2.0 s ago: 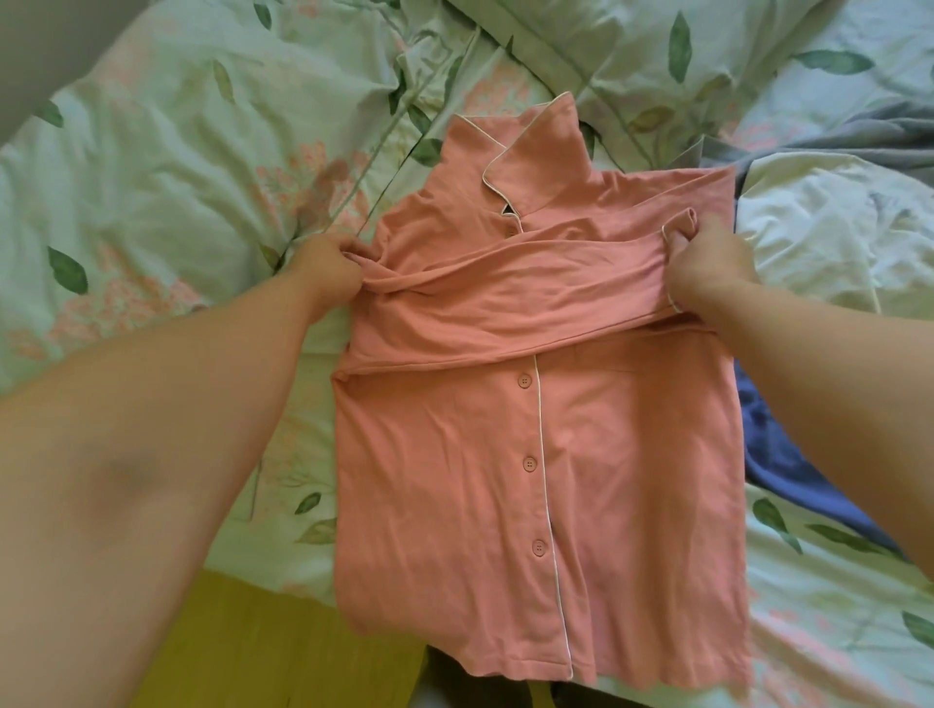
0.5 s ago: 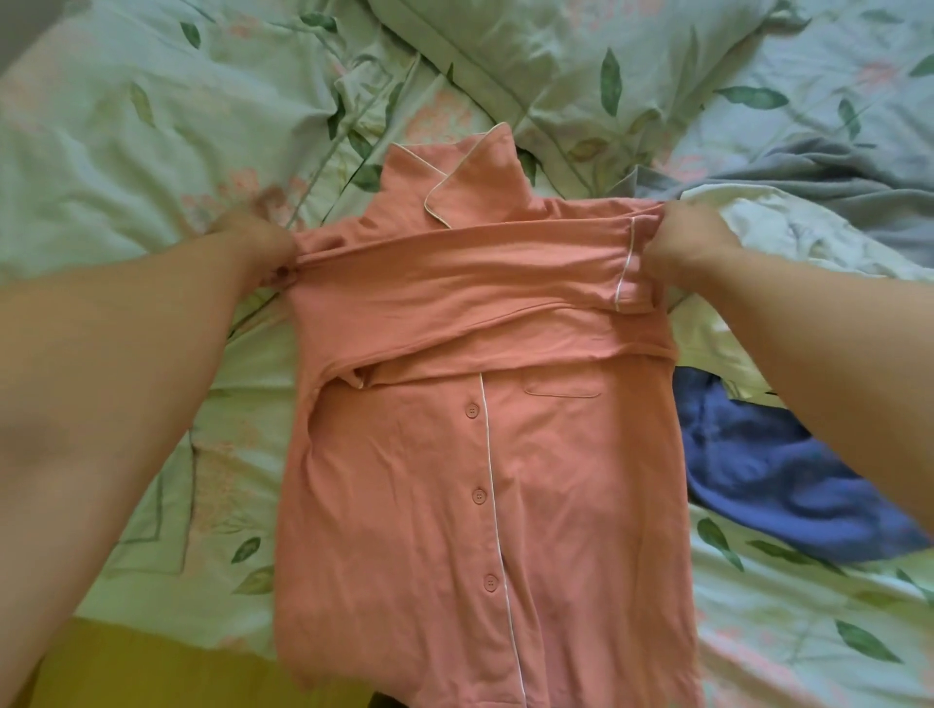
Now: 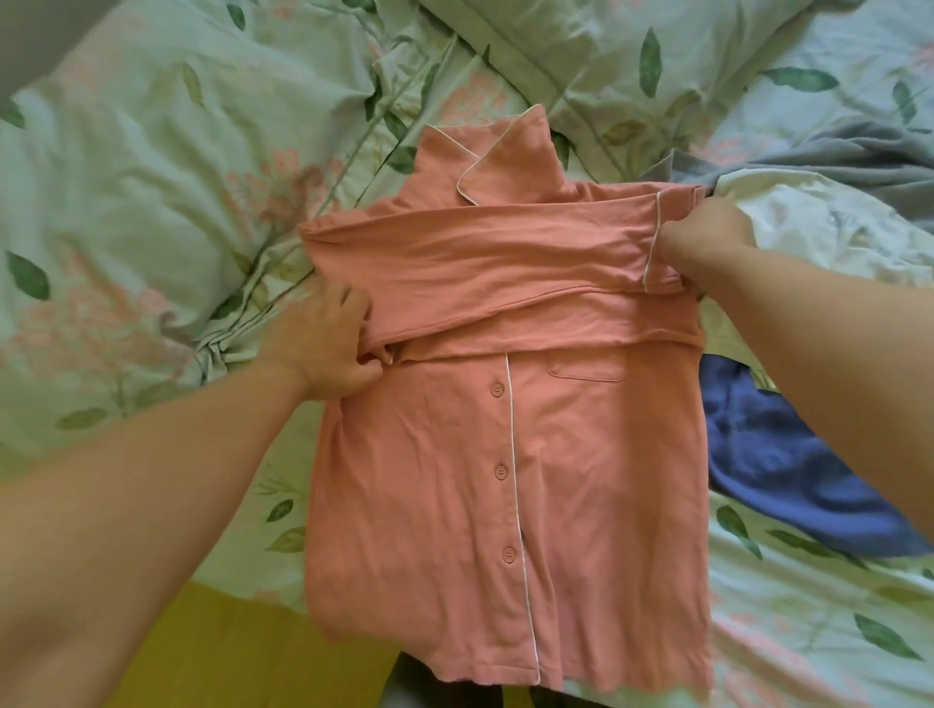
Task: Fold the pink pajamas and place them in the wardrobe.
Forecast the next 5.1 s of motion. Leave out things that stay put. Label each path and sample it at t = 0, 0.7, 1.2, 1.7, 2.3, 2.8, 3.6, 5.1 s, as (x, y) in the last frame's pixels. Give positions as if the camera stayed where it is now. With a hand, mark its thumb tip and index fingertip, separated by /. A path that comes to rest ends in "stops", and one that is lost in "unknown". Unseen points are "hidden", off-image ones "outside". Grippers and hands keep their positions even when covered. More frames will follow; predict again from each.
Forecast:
pink pajama shirt: (508, 388) (505, 388) (505, 389) (503, 388) (502, 389) (487, 325) (483, 422) (485, 436)
left hand: (377, 367)/(357, 319) (304, 323)/(274, 312) (358, 296)/(345, 230) (378, 286)/(344, 262) (366, 289)/(354, 278) (309, 172)/(313, 160) (324, 435)/(329, 441) (391, 553)/(396, 538)
right hand: (678, 234)/(682, 236) (645, 277)/(675, 224) (646, 260)/(646, 203) (657, 251)/(645, 197) (647, 266)/(645, 250) (666, 165)/(666, 142) (661, 429)/(657, 425) (570, 554)/(555, 529)

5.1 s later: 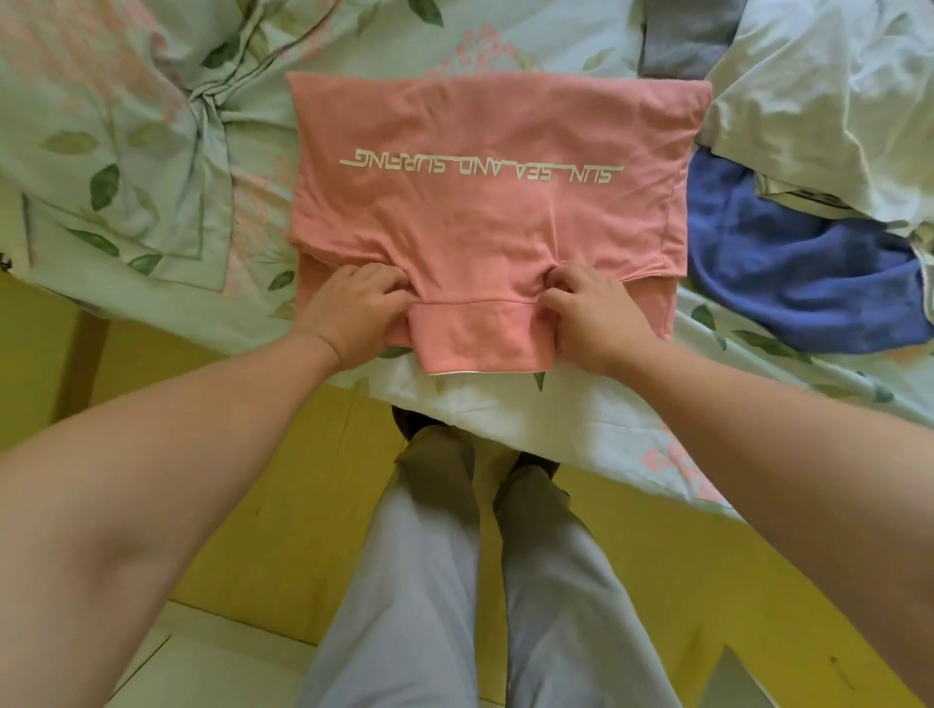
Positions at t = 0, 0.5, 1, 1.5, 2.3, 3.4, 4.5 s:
pink pajama shirt: (490, 212) (490, 214) (489, 217) (491, 186) (488, 297) (497, 229) (481, 229)
left hand: (391, 318)/(395, 309) (334, 145)/(328, 122) (364, 116)/(368, 95) (332, 87)/(325, 71) (370, 331)/(358, 329) (334, 208)/(349, 191) (532, 234)/(517, 177)
right hand: (557, 331)/(545, 314) (666, 173)/(675, 142) (640, 120)/(628, 121) (678, 84)/(676, 79) (618, 359)/(621, 349) (657, 225)/(656, 199) (654, 217)/(692, 230)

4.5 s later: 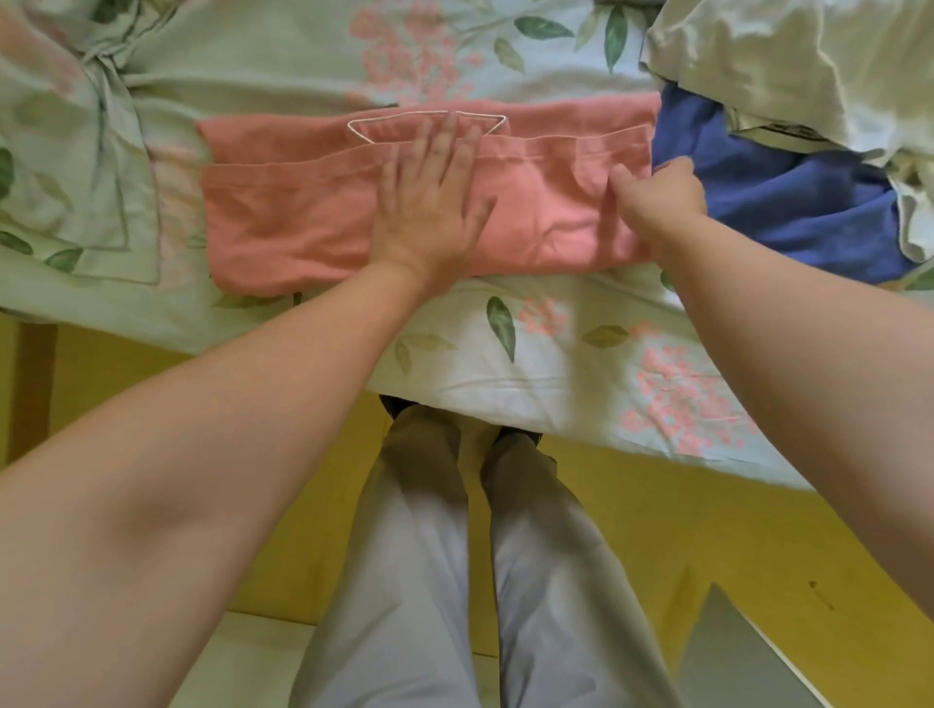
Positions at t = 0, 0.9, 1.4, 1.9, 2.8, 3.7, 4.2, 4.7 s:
pink pajama shirt: (435, 193) (500, 182) (334, 124) (316, 203) (368, 209) hidden hidden hidden
left hand: (488, 194)/(468, 130) (489, 212)/(475, 184) unknown
right hand: (620, 165)/(661, 176) (614, 94)/(640, 122) (256, 107)/(283, 115) (318, 136)/(330, 110) (479, 171)/(501, 177) outside unknown

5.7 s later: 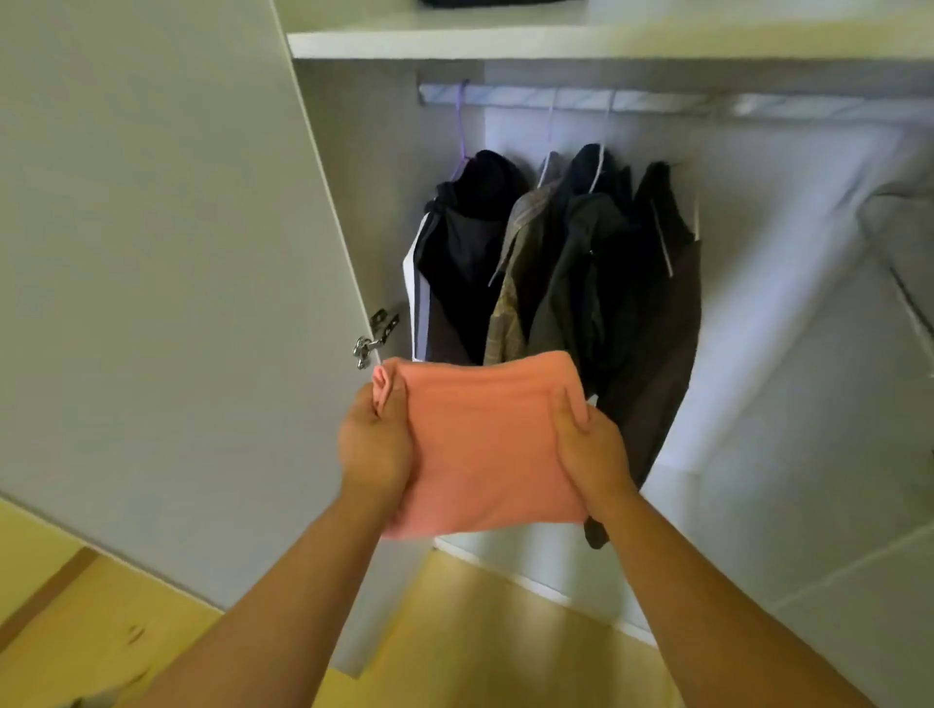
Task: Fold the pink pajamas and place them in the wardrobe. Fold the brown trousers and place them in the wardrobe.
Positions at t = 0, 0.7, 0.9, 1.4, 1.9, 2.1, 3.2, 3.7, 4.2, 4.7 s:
pink pajama shirt: (482, 442) (786, 87) outside outside outside outside hidden hidden hidden hidden
left hand: (388, 375)/(405, 396) outside outside outside outside outside (208, 416)/(221, 492) outside outside outside
right hand: (559, 385)/(548, 418) outside outside outside outside outside (270, 378)/(310, 414) outside outside outside

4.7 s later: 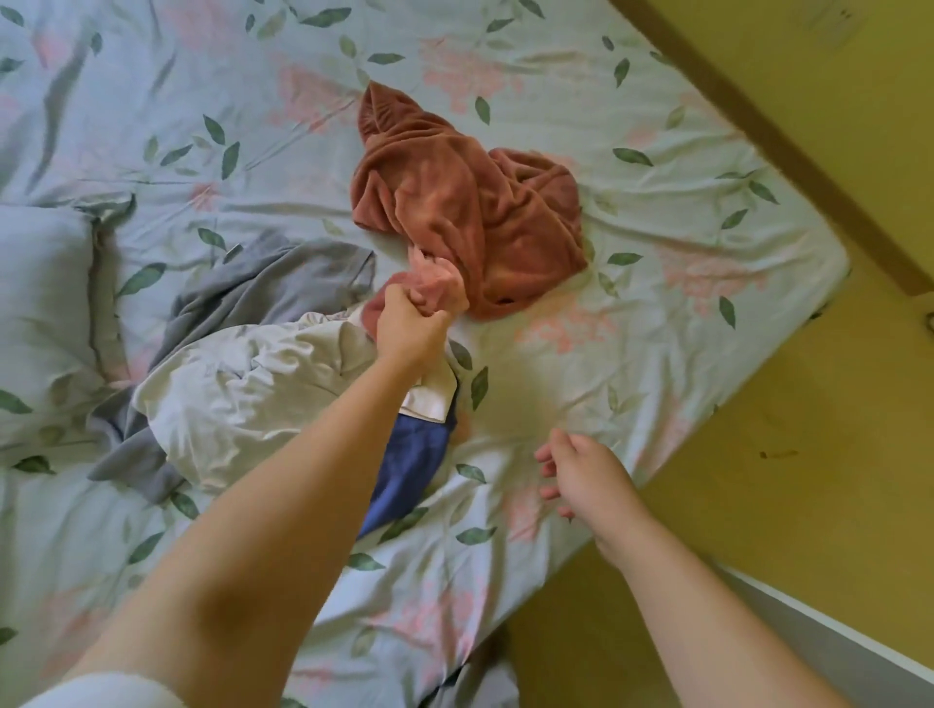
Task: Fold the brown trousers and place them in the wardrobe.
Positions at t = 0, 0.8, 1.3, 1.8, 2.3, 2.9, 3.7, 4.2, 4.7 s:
brown fleece trousers: (464, 212) outside hidden hidden hidden hidden hidden hidden hidden
left hand: (442, 311)/(421, 303) (526, 557)/(589, 598) unknown
right hand: (554, 427)/(536, 455) outside unknown

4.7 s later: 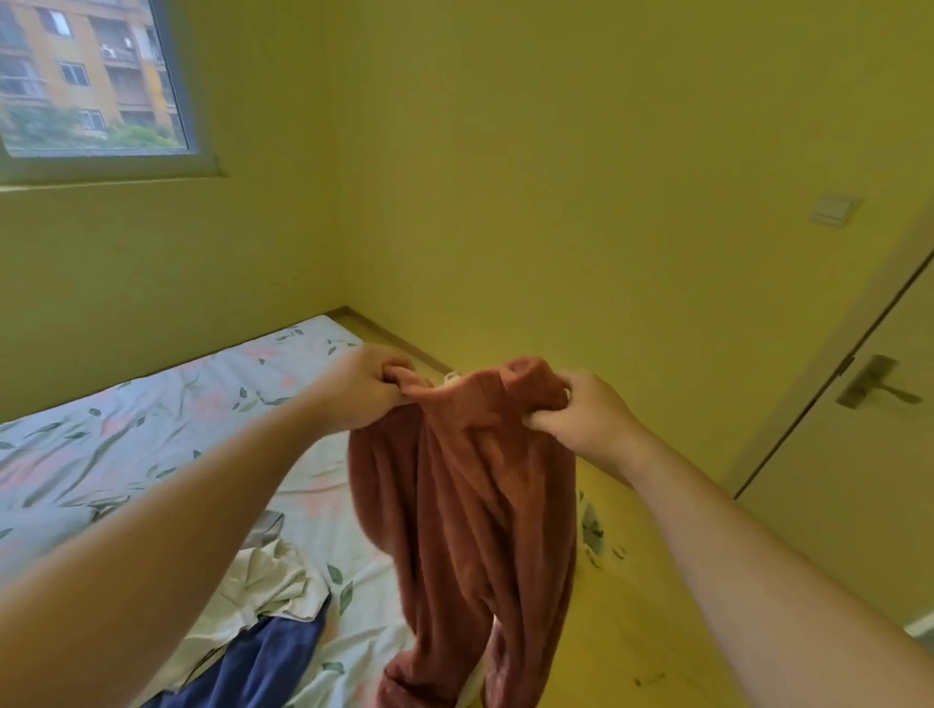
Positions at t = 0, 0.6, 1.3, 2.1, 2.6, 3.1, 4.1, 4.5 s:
brown fleece trousers: (470, 518) (436, 552) (466, 478) (485, 426) (487, 411) (467, 413) (522, 398) (510, 364)
left hand: (408, 393)/(410, 397) (344, 482)/(341, 453) (397, 293)/(352, 275) (451, 200)/(443, 181) (578, 243)/(535, 184) (475, 193)/(516, 177) (520, 252)/(497, 230) (516, 206)/(492, 179)
right hand: (526, 417)/(526, 394) (520, 437)/(546, 442) (564, 322)/(645, 337) (579, 227)/(563, 208) (571, 199)/(537, 210) (565, 290)/(573, 282) (566, 251)/(568, 240) (563, 217)/(585, 192)

